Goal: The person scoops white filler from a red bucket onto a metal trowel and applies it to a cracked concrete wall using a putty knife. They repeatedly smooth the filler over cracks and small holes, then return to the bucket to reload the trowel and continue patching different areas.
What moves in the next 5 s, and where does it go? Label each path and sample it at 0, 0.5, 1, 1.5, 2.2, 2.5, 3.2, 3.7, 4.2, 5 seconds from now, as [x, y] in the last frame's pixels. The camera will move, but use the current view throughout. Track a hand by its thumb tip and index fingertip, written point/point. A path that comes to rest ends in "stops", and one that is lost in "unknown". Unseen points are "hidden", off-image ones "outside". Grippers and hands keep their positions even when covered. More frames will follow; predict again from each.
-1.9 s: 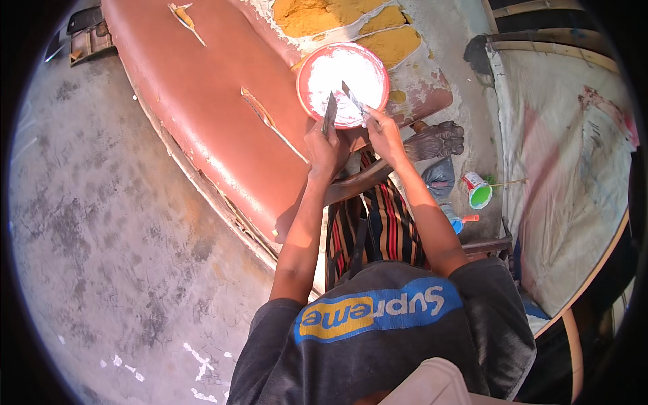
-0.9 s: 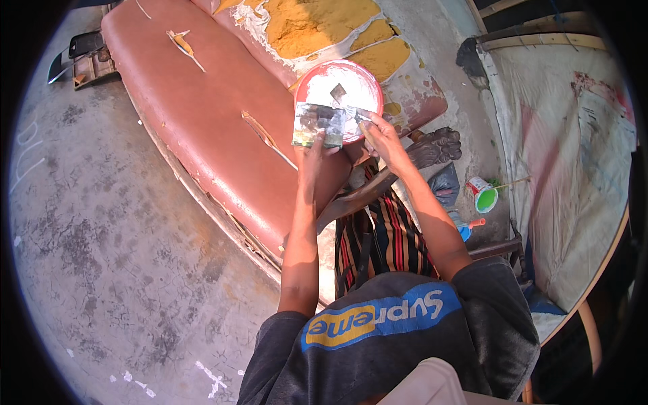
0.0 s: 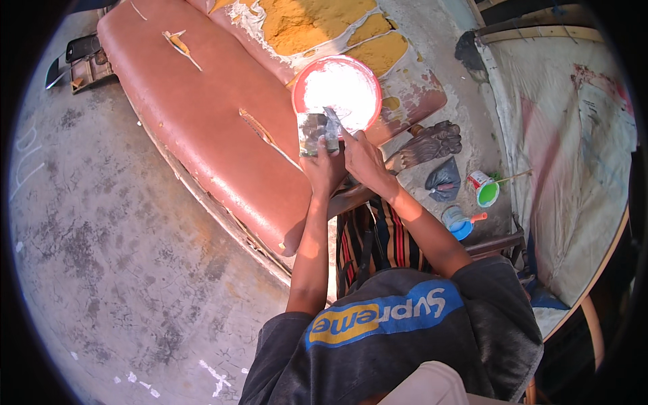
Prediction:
square metal trowel blade: [318, 134] [308, 129] [319, 133] [316, 129] [323, 138] [318, 146] [316, 147] [308, 143] [309, 138] [312, 133]
wooden-handled putty knife: [340, 126] [345, 130] [357, 112] [343, 137] [365, 110] [366, 142] [367, 140] [356, 147] [355, 116] [358, 153]
left hand: [323, 137]/[324, 134] [312, 135]/[312, 129] [321, 139]/[320, 132] [319, 135]/[315, 128] [321, 142]/[321, 127] [309, 152]/[312, 137] [308, 147]/[309, 140] [303, 149]/[303, 142] [302, 142]/[302, 137] [305, 139]/[304, 129]
right hand: [350, 148]/[344, 126] [359, 150]/[350, 133] [371, 117]/[361, 117] [358, 142]/[355, 147] [380, 127]/[376, 117] [397, 151]/[387, 139] [396, 145]/[382, 135] [383, 152]/[370, 140] [375, 120]/[361, 116] [392, 166]/[373, 152]

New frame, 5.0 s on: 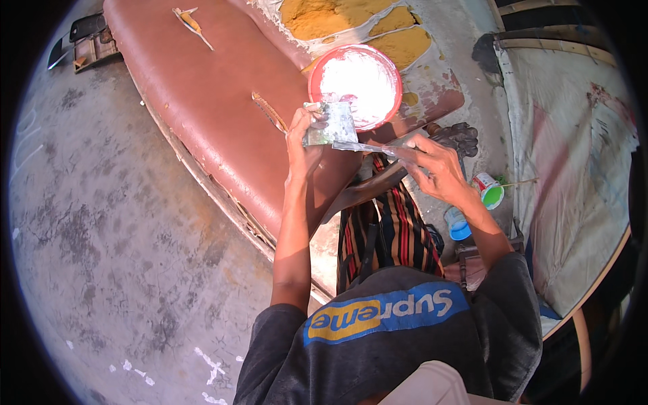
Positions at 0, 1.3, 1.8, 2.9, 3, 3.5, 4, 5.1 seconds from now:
square metal trowel blade: [330, 124] [324, 137] [312, 132] [338, 114] [337, 118] [327, 139] [329, 141] [325, 127]
wooden-handled putty knife: [380, 150] [379, 119] [380, 112] [389, 119] [391, 114] [379, 112] [380, 124] [383, 144]
left hand: [322, 129]/[322, 119] [317, 139]/[321, 128] [307, 134]/[304, 127] [333, 118]/[333, 111] [330, 121]/[330, 114] [322, 146]/[321, 142] [322, 140]/[323, 142] [317, 130]/[319, 128]
right hand: [413, 165]/[397, 150] [401, 135]/[391, 122] [394, 123]/[388, 113] [401, 130]/[396, 119] [401, 124]/[397, 113] [390, 123]/[389, 114] [401, 137]/[393, 125] [406, 156]/[397, 141]

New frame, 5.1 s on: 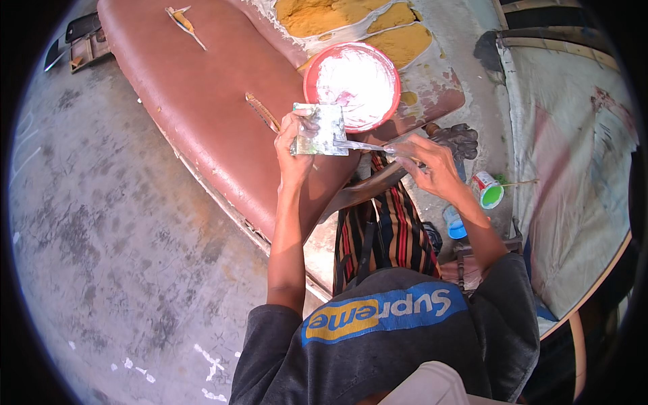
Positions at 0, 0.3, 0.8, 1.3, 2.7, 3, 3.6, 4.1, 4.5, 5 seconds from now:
square metal trowel blade: [320, 130] [316, 137] [317, 142] [318, 152] [300, 300] [314, 334] [327, 358] [310, 362] [331, 374] outside
wooden-handled putty knife: [379, 148] [376, 135] [382, 120] [404, 130] hidden hidden hidden hidden hidden hidden
left hand: [312, 132]/[314, 131] [310, 137]/[310, 137] [310, 137]/[310, 142] [314, 153]/[310, 157] [305, 305]/[302, 299] [326, 334]/[323, 330] [334, 354]/[332, 351] [363, 350]/[364, 348] [363, 367]/[363, 365] outside
right hand: [402, 161]/[393, 146] [402, 147]/[392, 132] [404, 133]/[398, 120] [407, 133]/[412, 130] [338, 155]/[333, 140] [338, 317]/[318, 310] [327, 358]/[329, 356] [309, 363]/[310, 360] [328, 375]/[330, 372] outside

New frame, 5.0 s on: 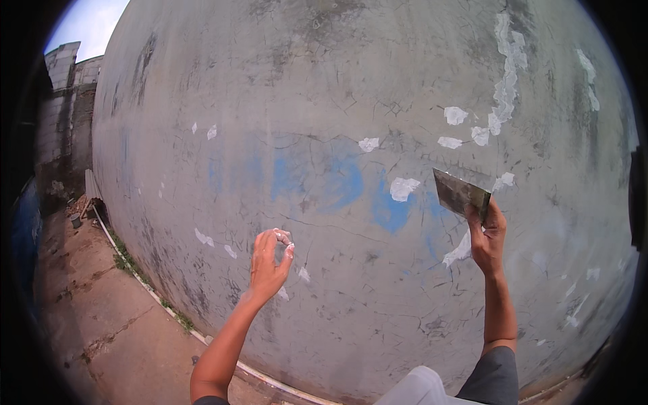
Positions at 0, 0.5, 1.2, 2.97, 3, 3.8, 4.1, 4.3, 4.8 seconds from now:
square metal trowel blade: [462, 195] [344, 2] outside outside outside outside outside outside outside
left hand: [290, 248]/[287, 244] [284, 129]/[289, 112] stops
right hand: [468, 208]/[467, 193] [364, 18]/[349, 4] outside outside outside outside outside outside outside

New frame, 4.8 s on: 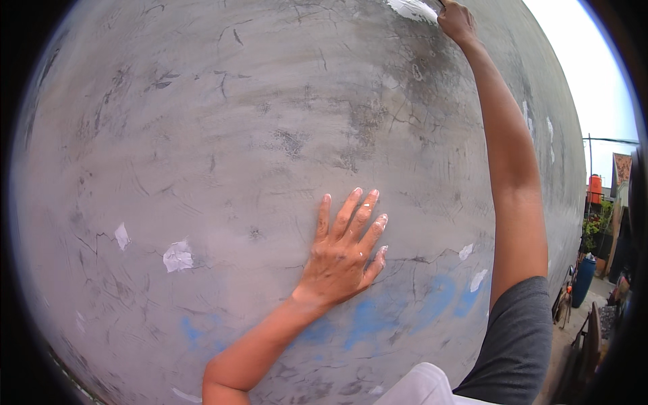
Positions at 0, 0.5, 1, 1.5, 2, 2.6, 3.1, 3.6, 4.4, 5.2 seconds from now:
right hand: [443, 12]/[441, 9] [390, 1]/[390, 1] [432, 0]/[438, 4] outside [420, 11]/[424, 10] outside outside outside [434, 13]/[431, 3] outside

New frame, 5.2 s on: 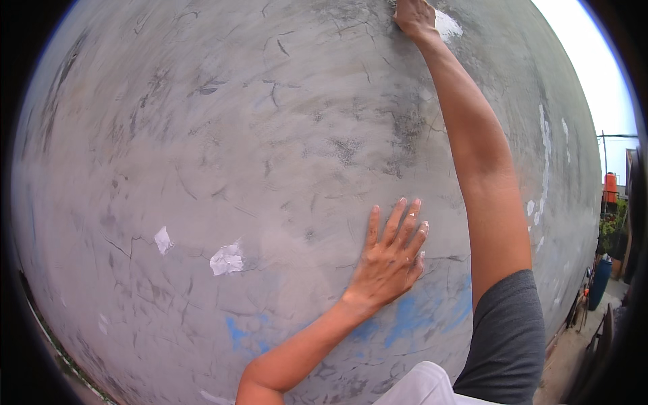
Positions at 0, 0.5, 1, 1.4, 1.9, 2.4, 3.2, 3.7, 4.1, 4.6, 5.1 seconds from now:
square metal trowel blade: hidden hidden [443, 20] [406, 38] [432, 48] [450, 25] [409, 13] [449, 8] [437, 14] [350, 4] [453, 15]
right hand: [398, 8]/[399, 9] [433, 1]/outside [444, 29]/[440, 18] [419, 53]/[412, 40] [442, 64]/[436, 50] [453, 21]/[447, 12] [416, 27]/[407, 18] [457, 19]/[455, 10] [441, 24]/[438, 15] [360, 10]/[360, 10] [455, 23]/[455, 17]

